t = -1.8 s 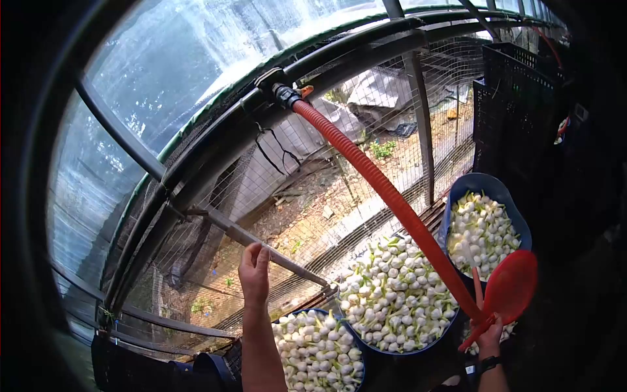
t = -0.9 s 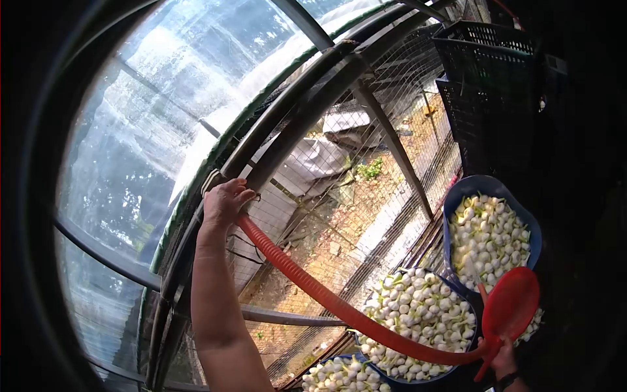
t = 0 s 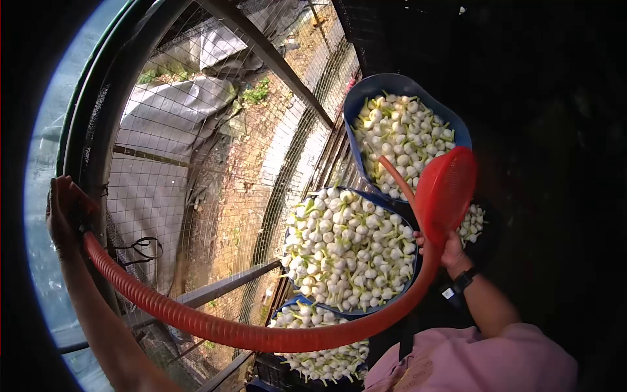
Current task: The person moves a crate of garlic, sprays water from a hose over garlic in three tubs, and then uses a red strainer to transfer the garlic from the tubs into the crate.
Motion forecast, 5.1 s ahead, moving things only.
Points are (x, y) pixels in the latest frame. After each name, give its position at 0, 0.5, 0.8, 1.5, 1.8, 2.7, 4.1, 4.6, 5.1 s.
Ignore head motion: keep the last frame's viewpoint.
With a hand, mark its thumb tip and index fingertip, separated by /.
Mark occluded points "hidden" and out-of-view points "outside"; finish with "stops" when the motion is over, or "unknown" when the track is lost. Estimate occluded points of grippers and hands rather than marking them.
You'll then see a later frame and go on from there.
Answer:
red plastic strainer: (446, 192) (376, 186) (390, 186) (371, 263) (365, 257) (382, 245) (382, 267) (450, 280) (484, 231)
orange corrugated hose: (265, 339) (251, 331) (250, 322) (368, 249) stops
scoop of garlic bulbs: hidden hidden hidden hidden hidden (364, 254) (375, 268) (446, 279) (466, 237)
left hand: (56, 182)/(66, 176) (73, 175)/(76, 176) (59, 181)/(72, 186) (342, 307)/(325, 305) (330, 268)/(314, 264) (367, 268)/(350, 261) (369, 269)/(355, 262) (441, 279)/(434, 266) (455, 254)/(450, 249)
right hand: (445, 228)/(421, 225) (383, 211)/(366, 215) (395, 213)/(381, 214) (397, 269)/(388, 251) (385, 265)/(379, 249) (393, 263)/(395, 242) (393, 283)/(386, 281) (453, 299)/(450, 296) (486, 250)/(498, 235)

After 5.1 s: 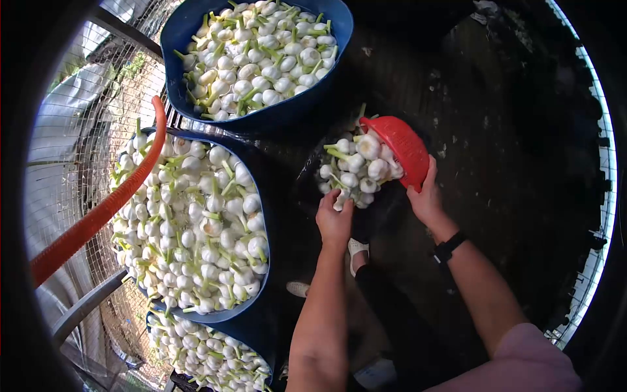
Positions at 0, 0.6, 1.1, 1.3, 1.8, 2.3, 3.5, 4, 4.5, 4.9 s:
red plastic strainer: (400, 149) (431, 143) (302, 300) (227, 348) (192, 359) (197, 356) (211, 343) (204, 354) (197, 377) (306, 314)
scoop of garlic bulbs: hidden hidden hidden hidden hidden hidden (218, 355) (211, 361) (194, 388) (269, 335)
left hand: (348, 200)/(337, 191) (353, 266)/(348, 262) (261, 366)/(247, 370) (225, 370)/(212, 381) (222, 352)/(206, 360) (226, 380)/(222, 386) (213, 358)/(210, 359) (211, 360)/(203, 362) (201, 390)/outside (280, 349)/(230, 342)
right hand: (412, 184)/(432, 153) (440, 176)/(444, 168) (344, 313)/(331, 287) (256, 358)/(229, 341) (210, 365)/(184, 362) (216, 362)/(194, 358) (227, 355)/(218, 337) (221, 365)/(215, 351) (223, 391)/(219, 385) (335, 351)/(333, 349)

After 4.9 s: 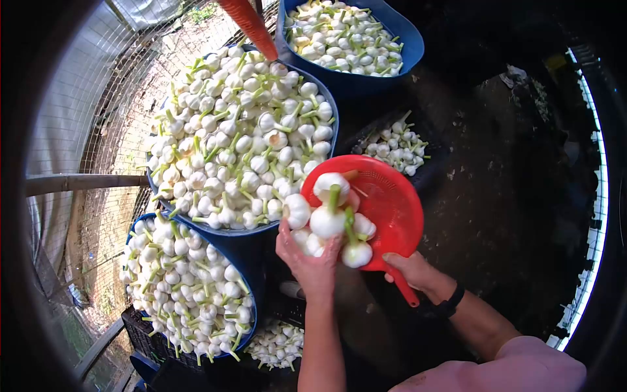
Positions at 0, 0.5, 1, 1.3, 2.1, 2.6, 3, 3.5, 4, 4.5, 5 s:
red plastic strainer: (367, 210) (430, 133) (186, 297) (187, 292) (189, 281) (181, 296) (187, 287) (402, 162) (435, 116) (191, 294) (193, 291)
scoop of garlic bulbs: hidden hidden hidden hidden (203, 297) (190, 308) (187, 306) (373, 174) (391, 145) hidden hidden
left hand: (337, 237)/(283, 220) (369, 208)/(340, 198) (219, 344)/(225, 341) (207, 339)/(225, 338) (202, 318)/(206, 311) (187, 334)/(192, 328) (184, 337)/(185, 330) (346, 204)/(337, 200) (363, 176)/(359, 179) (217, 340)/(224, 334) (210, 325)/(228, 332)
right hand: (384, 254)/(378, 256) (448, 167)/(463, 140) (216, 285)/(189, 265) (205, 289)/(185, 270) (207, 291)/(203, 280) (203, 311)/(200, 307) (216, 310)/(208, 298) (418, 203)/(412, 201) (444, 148)/(463, 127) (222, 286)/(194, 257) (213, 290)/(192, 274)

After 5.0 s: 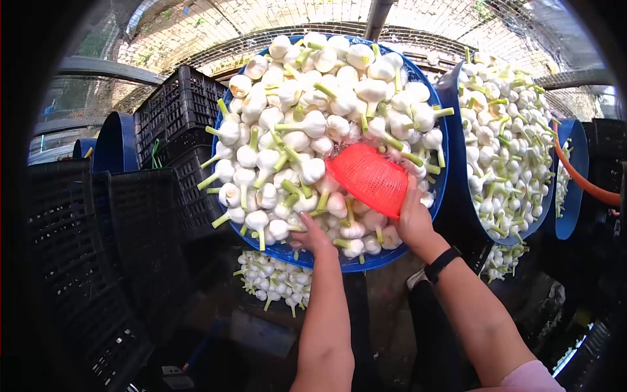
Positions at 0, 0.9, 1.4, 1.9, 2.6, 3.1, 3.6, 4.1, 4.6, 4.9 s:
red plastic strainer: (369, 178) (372, 183) (376, 186) (486, 258) (536, 316) (474, 261) (364, 190) (379, 194) (380, 208) (450, 255)
scoop of garlic bulbs: hidden (343, 196) (350, 189) (478, 259) (533, 268) hidden hidden hidden hidden hidden
scoop of garlic bulbs: hidden hidden hidden hidden hidden hidden hidden (357, 222) (398, 248) (485, 291)
left hand: (302, 213)/(291, 233) (319, 201)/(300, 201) (351, 210)/(310, 188) (499, 278)/(493, 249) (518, 283)/(514, 276) (405, 278)/(394, 271) (320, 235)/(321, 234) (337, 226)/(324, 225) (361, 244)/(333, 230) (453, 289)/(435, 265)
right hand: (398, 208)/(413, 174) (388, 217)/(392, 189) (408, 236)/(399, 219) (510, 307)/(510, 281) (530, 325)/(530, 328) (507, 300)/(528, 269) (407, 226)/(418, 192) (396, 239)/(412, 206) (408, 273)/(429, 242) (471, 318)/(487, 292)

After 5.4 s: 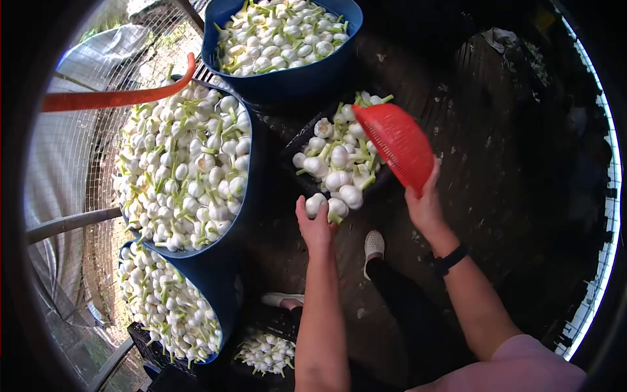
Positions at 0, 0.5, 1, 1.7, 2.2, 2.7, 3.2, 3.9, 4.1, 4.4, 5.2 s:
red plastic strainer: (398, 143) (393, 202) (252, 218) (184, 173) stops
scoop of garlic bulbs: (338, 186) (363, 123) hidden hidden hidden hidden hidden hidden hidden hidden hidden
garlic bulb with brown root end: (323, 128) (323, 128) (323, 128) (323, 128) (323, 128) (323, 128) (322, 133) (315, 140) stops
left hand: (322, 205)/(301, 200) (388, 258)/(386, 250) (251, 247)/(247, 238) (363, 194)/(357, 198) (368, 125)/(346, 126) (349, 127)/(338, 127) (326, 132)/(326, 129) (315, 148)/(315, 148) (312, 189)/(307, 191) (348, 141)/(338, 126) (401, 126)/(396, 117)
right hand: (410, 190)/(431, 160) (427, 232)/(420, 230) (371, 267)/(356, 248) (401, 118)/(396, 111) (421, 158)/(412, 155) (411, 179)/(403, 175) (414, 178)/(405, 174) (415, 178)/(406, 177) (415, 178)/(406, 177) (416, 175)/(407, 174) (418, 180)/(410, 180)

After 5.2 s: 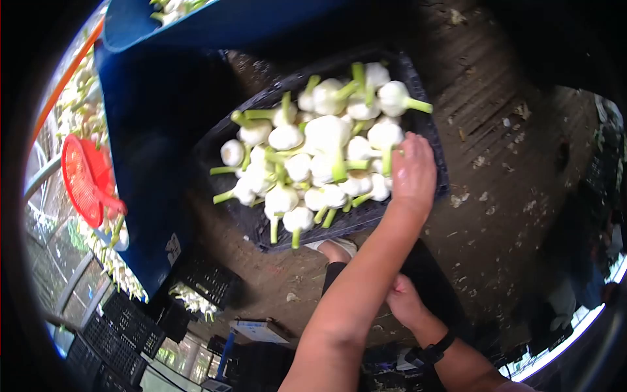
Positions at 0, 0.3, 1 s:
garlic bulb with brown root end: (411, 157) (436, 172) (405, 171)
left hand: (418, 163)/(418, 142) (431, 186)/(434, 154) (229, 223)/(211, 217)
right hand: (373, 283)/(366, 270) (369, 285)/(361, 277) (456, 168)/(459, 145)

